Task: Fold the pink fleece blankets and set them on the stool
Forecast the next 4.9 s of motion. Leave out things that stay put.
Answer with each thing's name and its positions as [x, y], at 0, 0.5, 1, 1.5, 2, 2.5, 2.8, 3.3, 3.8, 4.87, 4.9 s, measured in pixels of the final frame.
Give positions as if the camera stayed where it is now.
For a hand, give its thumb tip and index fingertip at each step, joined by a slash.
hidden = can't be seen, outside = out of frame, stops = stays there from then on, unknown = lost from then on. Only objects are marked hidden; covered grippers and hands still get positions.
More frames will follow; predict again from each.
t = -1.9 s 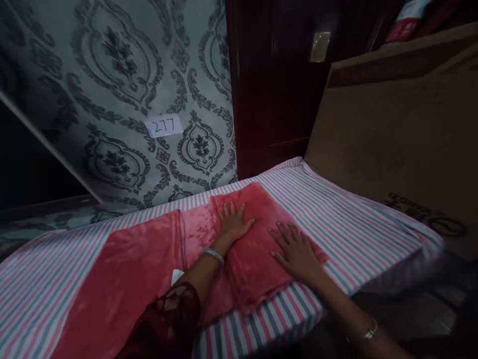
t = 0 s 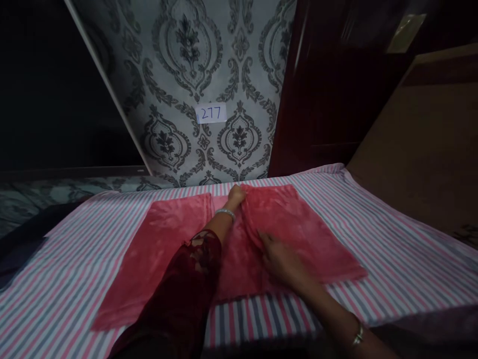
pink fleece blanket: [232, 244] [229, 245] [230, 249] [232, 246] [236, 241] [237, 241] [239, 246] [245, 247] [235, 241] [225, 248] [225, 248]
left hand: [246, 191]/[242, 190] [241, 189]/[240, 181] [250, 205]/[246, 195] [208, 199]/[206, 195] [212, 191]/[209, 189] [209, 191]/[212, 186] [221, 205]/[220, 197] [217, 201]/[215, 192] [185, 234]/[179, 219] [162, 269]/[159, 246] [162, 269]/[159, 246]
right hand: [270, 255]/[258, 229] [248, 226]/[248, 212] [236, 248]/[239, 225] [215, 279]/[209, 259] [213, 282]/[200, 263] [210, 266]/[205, 253] [193, 291]/[193, 255] [197, 290]/[196, 257] [203, 287]/[202, 260] [199, 282]/[199, 257] [198, 281]/[199, 256]

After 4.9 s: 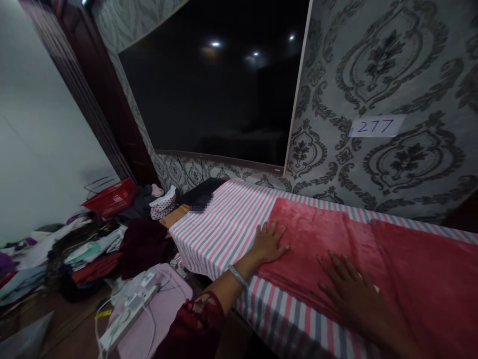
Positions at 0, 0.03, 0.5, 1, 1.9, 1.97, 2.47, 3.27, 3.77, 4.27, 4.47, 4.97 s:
pink fleece blanket: [370, 269] [370, 269] [382, 281] [381, 271] [379, 272] [379, 272] [379, 273] [377, 273] [351, 260] [361, 268] [362, 263] [359, 269]
left hand: [291, 247]/[284, 227] [291, 247]/[284, 227] [286, 242]/[282, 224] [277, 236]/[271, 225] [276, 239]/[272, 231] [276, 239]/[272, 230] [273, 246]/[264, 229] [258, 266]/[264, 248] [251, 266]/[260, 256] unknown
right hand: [319, 281]/[318, 259] [318, 280]/[318, 258] [300, 268]/[299, 246] [328, 280]/[330, 256] [339, 279]/[329, 258] [342, 277]/[332, 258] [350, 274]/[342, 251] [301, 205]/[294, 198] [280, 195]/[281, 199] [284, 195]/[281, 190] [295, 205]/[294, 196] [304, 212]/[305, 201]

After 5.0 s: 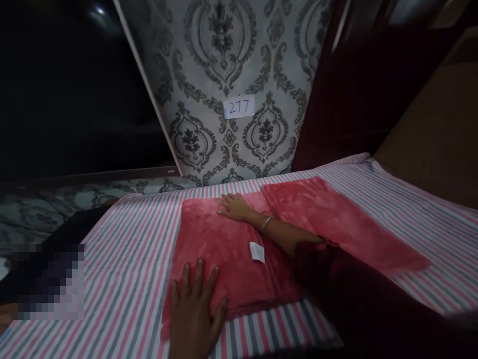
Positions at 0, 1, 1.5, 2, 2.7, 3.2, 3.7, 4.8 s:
pink fleece blanket: [269, 244] [269, 237] [272, 236] [279, 241] [268, 238] [271, 234] [262, 234] [257, 238]
left hand: [219, 297]/[217, 267] [220, 290]/[215, 263] [219, 287]/[212, 260] [267, 271]/[262, 249] [315, 247]/[310, 227] [323, 200]/[313, 188] [311, 198]/[295, 185] unknown
right hand: [218, 212]/[216, 200] [294, 266]/[288, 238] [324, 267]/[310, 247] [416, 260]/[415, 234] [423, 258]/[402, 242] [428, 241]/[405, 224] [321, 198]/[319, 187] [322, 201]/[320, 190]

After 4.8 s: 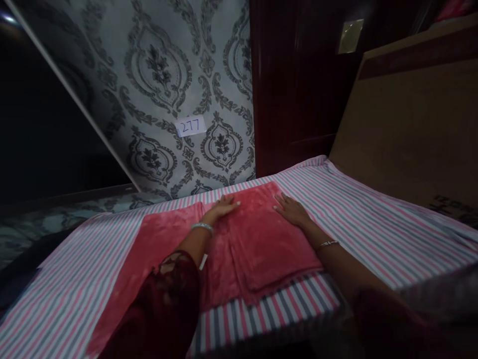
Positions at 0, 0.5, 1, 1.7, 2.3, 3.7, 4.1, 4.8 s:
pink fleece blanket: [217, 249] [222, 248] [221, 250] [218, 254] [219, 255] [211, 268] [207, 252] [194, 256]
right hand: [273, 208]/[275, 197] [255, 217]/[254, 204] [239, 244]/[237, 228] [198, 245]/[200, 250] [183, 290]/[190, 260] [150, 319]/[134, 284] [156, 327]/[142, 303] [164, 323]/[139, 307]

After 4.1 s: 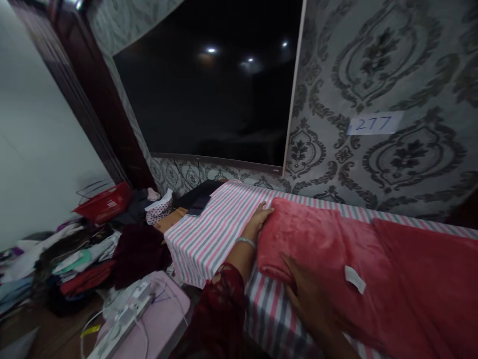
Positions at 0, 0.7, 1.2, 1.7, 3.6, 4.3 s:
pink fleece blanket: [362, 261] [346, 255] [380, 264] outside outside [419, 269]
left hand: [275, 209]/[267, 203] [275, 212]/[279, 203] unknown
right hand: [291, 284]/[280, 256] [296, 286]/[286, 259] [313, 262]/[307, 243] outside/[461, 270] outside outside

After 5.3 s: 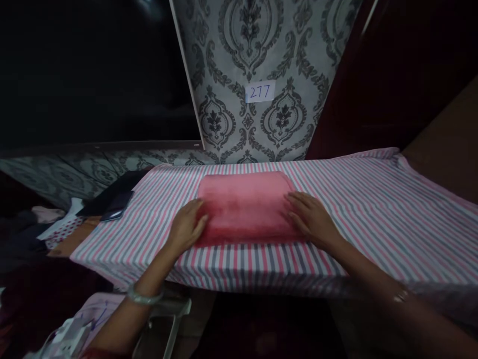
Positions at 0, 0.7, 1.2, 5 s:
left hand: [205, 217]/[205, 203] [238, 204]/[228, 188] [234, 188]/[228, 180] [221, 234]/[216, 216]
right hand: [288, 213]/[282, 198] [254, 197]/[255, 186] [254, 182]/[253, 178] [288, 226]/[278, 211]

